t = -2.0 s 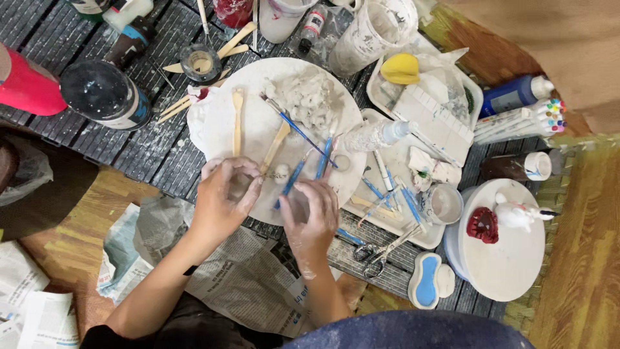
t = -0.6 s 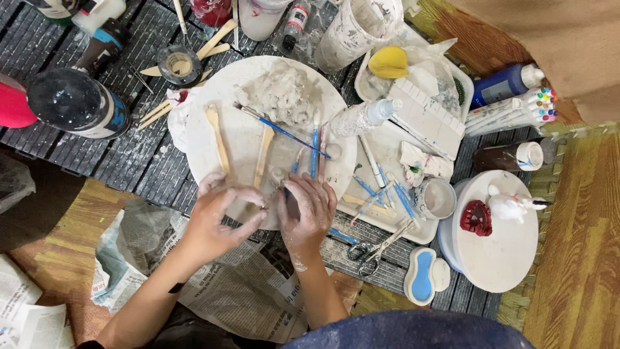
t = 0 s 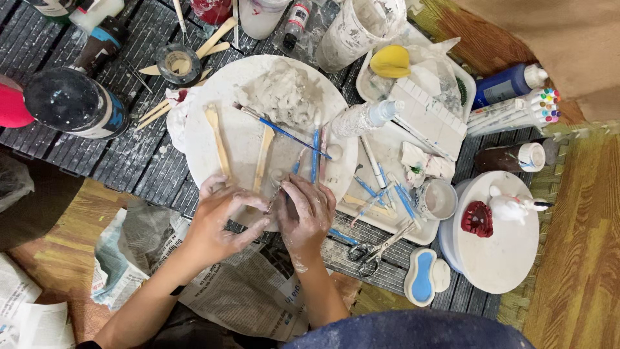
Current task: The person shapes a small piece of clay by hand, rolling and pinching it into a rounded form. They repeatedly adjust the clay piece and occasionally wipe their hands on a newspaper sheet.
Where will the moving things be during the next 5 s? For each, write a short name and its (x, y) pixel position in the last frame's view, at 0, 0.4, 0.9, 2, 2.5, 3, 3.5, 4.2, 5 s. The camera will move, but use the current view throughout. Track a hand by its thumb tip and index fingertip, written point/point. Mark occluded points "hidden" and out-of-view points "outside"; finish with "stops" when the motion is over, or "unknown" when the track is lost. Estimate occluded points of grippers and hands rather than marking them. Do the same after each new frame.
thin blue paintbrush: (283, 131) (283, 131) (283, 131) (283, 131) (283, 131) (283, 131) (283, 131) (284, 146) (337, 165)
left hand: (265, 222)/(261, 208) (272, 229)/(270, 212) (270, 228)/(268, 209) (274, 191)/(271, 168) (286, 119)/(289, 72) (262, 134)/(247, 72) (251, 168)/(253, 155) (242, 160)/(239, 142) (252, 167)/(226, 125)
right hand: (282, 192)/(288, 183) (282, 193)/(291, 181) (285, 192)/(299, 176) (302, 179)/(307, 171) (302, 176)/(306, 170) (308, 177)/(320, 168) outside (317, 153)/(318, 144) outside

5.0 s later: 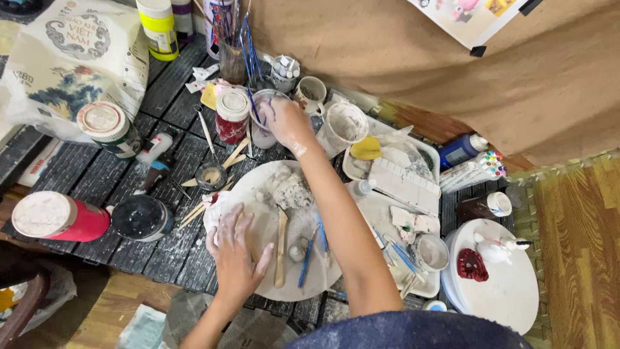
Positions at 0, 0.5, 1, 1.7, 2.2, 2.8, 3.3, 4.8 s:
thin blue paintbrush: (342, 232) (372, 238) (348, 244) (356, 244) (299, 225) (308, 228) stops
left hand: (273, 244)/(250, 215) (284, 254)/(271, 227) (291, 260)/(290, 236) (289, 263)/(285, 234) (286, 259)/(280, 234) (289, 260)/(278, 238) (288, 261)/(278, 237) (281, 267)/(280, 256)
right hand: (260, 103)/(266, 111) (399, 235)/(387, 236) (374, 238)/(365, 240) (396, 258)/(377, 254) (296, 250)/(301, 249) (296, 251)/(306, 252) (289, 249)/(303, 244) (282, 279)/(292, 252)

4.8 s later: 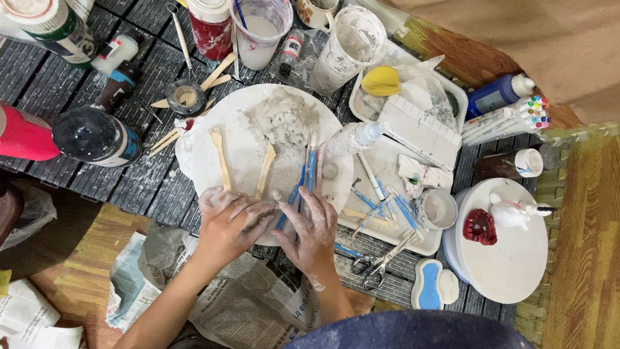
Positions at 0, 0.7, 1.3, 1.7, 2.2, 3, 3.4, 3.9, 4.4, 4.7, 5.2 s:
left hand: (271, 218)/(269, 207) (268, 220)/(267, 211) (270, 221)/(269, 213) (269, 224)/(269, 217) (266, 212)/(259, 196) (281, 220)/(275, 192) (276, 222)/(279, 195) (279, 221)/(277, 200) (273, 221)/(269, 212) (258, 194)/(252, 159) (272, 126)/(271, 110)
right hand: (271, 230)/(284, 203) (277, 227)/(285, 205) (275, 225)/(283, 203) (277, 224)/(286, 203) (286, 214)/(292, 193) (286, 221)/(295, 207) (277, 213)/(290, 198) (290, 218)/(298, 206) (287, 217)/(294, 200) (285, 218)/(295, 198) (285, 221)/(304, 195)

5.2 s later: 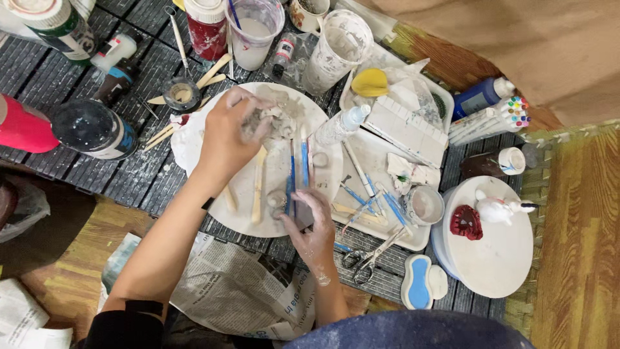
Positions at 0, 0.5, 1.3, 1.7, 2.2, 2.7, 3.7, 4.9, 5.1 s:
small grey clay figure: (277, 199) (277, 199) (274, 204) (278, 212) (278, 214) (283, 219) (298, 221) (412, 250) (503, 270)
left hand: (268, 122)/(268, 107) (253, 215)/(259, 190) (267, 216)/(268, 190) (265, 220)/(271, 199) (271, 220)/(279, 200) (261, 214)/(277, 205) (274, 216)/(287, 215) (330, 246)/(334, 195) (382, 250)/(391, 206)
right hand: (280, 215)/(299, 191) (277, 208)/(285, 192) (272, 220)/(294, 199) (275, 227)/(295, 206) (273, 221)/(292, 212) (277, 226)/(297, 210) (292, 227)/(300, 219) (355, 242)/(342, 222) (410, 267)/(401, 246)

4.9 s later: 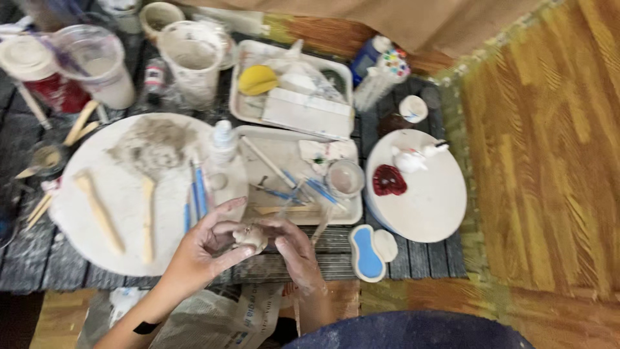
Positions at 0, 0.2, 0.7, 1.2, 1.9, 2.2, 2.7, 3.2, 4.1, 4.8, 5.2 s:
small grey clay figure: (250, 236) (347, 222) (478, 210) (476, 205) (418, 259) stops
left hand: (249, 252)/(242, 201) (303, 237)/(301, 191) (430, 218)/(430, 192) (416, 221)/(432, 192) (210, 260)/(200, 243) (166, 278)/(153, 257) (157, 269)/(140, 247) (146, 252)/(130, 230) (132, 173)/(99, 144) (161, 237)/(144, 226) (154, 241)/(135, 224)
right hand: (277, 238)/(262, 223) (340, 242)/(330, 225) (428, 284)/(425, 266) (424, 282)/(420, 266) (305, 231)/(310, 216) (236, 185)/(231, 169) (238, 171)/(218, 173) (229, 164)/(214, 173) (151, 125)/(159, 115) (162, 125)/(159, 125) (156, 231)/(153, 225)

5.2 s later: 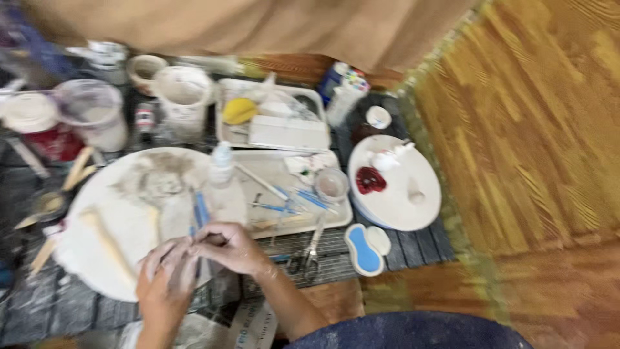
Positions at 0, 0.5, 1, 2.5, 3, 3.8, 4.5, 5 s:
wooden modelling knife: (154, 227) (154, 227) (154, 227) (177, 207) (171, 214) stops
large clay-smeared newspaper sheet: (215, 334) (215, 334) (215, 334) (215, 334) outside (187, 334) (186, 329) (189, 333)
left hand: (195, 257)/(183, 239) (222, 240)/(219, 226) (223, 232)/(222, 216) (177, 226)/(161, 209) (218, 321)/(219, 305) (270, 348)/(249, 327) (270, 335)/(265, 332) (287, 333)/(282, 324)
right hand: (196, 249)/(193, 245) (228, 234)/(226, 233) (238, 231)/(228, 223) (215, 225)/(203, 206) (258, 257)/(260, 245) (309, 311)/(316, 300) (350, 314)/(355, 304) (363, 316)/(369, 304)

